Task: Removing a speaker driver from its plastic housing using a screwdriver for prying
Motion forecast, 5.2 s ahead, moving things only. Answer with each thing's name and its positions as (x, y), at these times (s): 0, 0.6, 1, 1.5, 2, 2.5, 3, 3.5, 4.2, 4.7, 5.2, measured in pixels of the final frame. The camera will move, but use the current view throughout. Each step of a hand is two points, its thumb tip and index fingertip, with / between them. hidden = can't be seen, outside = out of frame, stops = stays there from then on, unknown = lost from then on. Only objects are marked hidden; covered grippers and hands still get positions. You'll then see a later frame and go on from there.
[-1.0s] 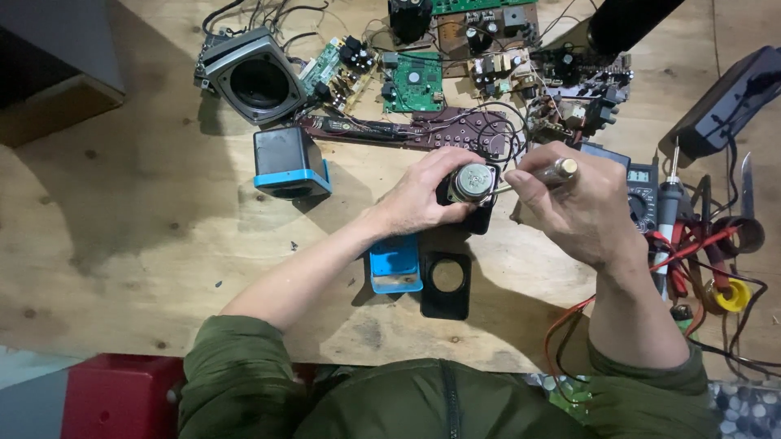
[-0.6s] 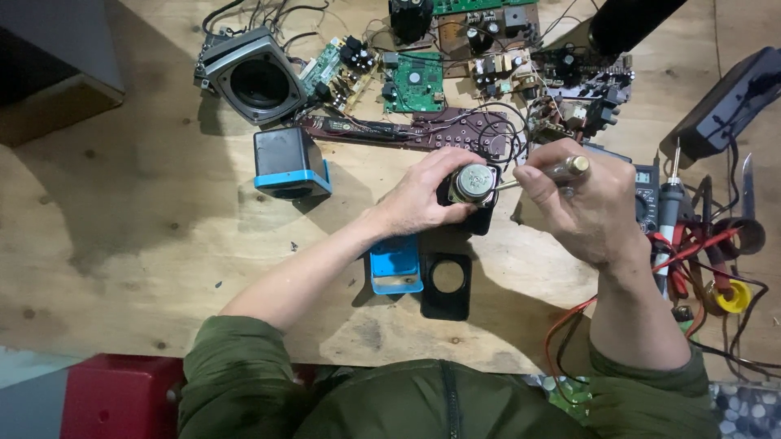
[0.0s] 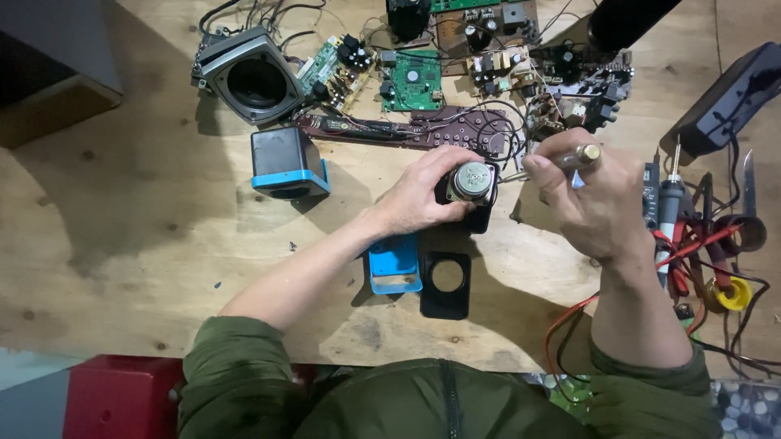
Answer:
screwdriver with brass-capped handle: (556, 163) (551, 163) (552, 160) (549, 157) (548, 155) (561, 153) (550, 152) (581, 143) (550, 141) stops
right hand: (534, 156)/(537, 159) (523, 158)/(531, 157) (529, 155)/(531, 155) (527, 153)/(530, 152) (526, 150)/(528, 150) (538, 148)/(541, 147) (527, 147)/(532, 148) (561, 132)/(565, 136) (530, 138)/(535, 142) (522, 135)/(524, 136) (526, 132)/(526, 135)

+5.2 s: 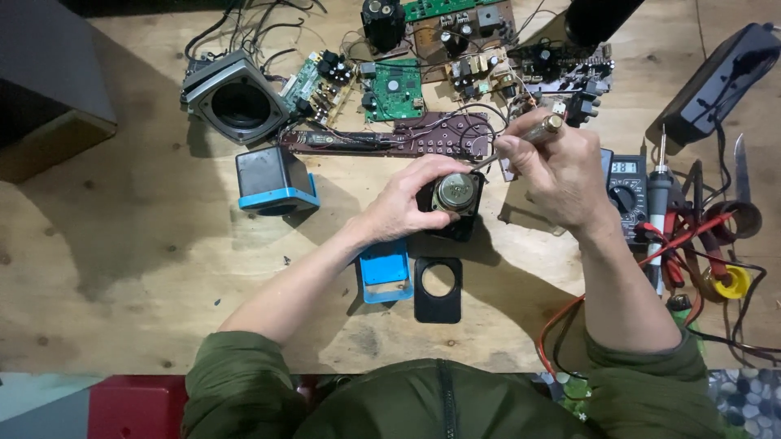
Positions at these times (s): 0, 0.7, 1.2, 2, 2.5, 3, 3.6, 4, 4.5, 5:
screwdriver with brass-capped handle: (522, 141) (524, 141) (534, 149) (522, 162) (534, 165) (507, 179) (515, 178) (512, 200) (502, 191) (476, 255)
right hand: (499, 137)/(501, 138) (505, 133)/(509, 139) (510, 145)/(516, 146) (495, 157)/(503, 159) (512, 160)/(516, 165) (487, 178)/(493, 179) (494, 177)/(500, 180) (485, 201)/(500, 203) (474, 196)/(494, 200) (475, 248)/(453, 245)

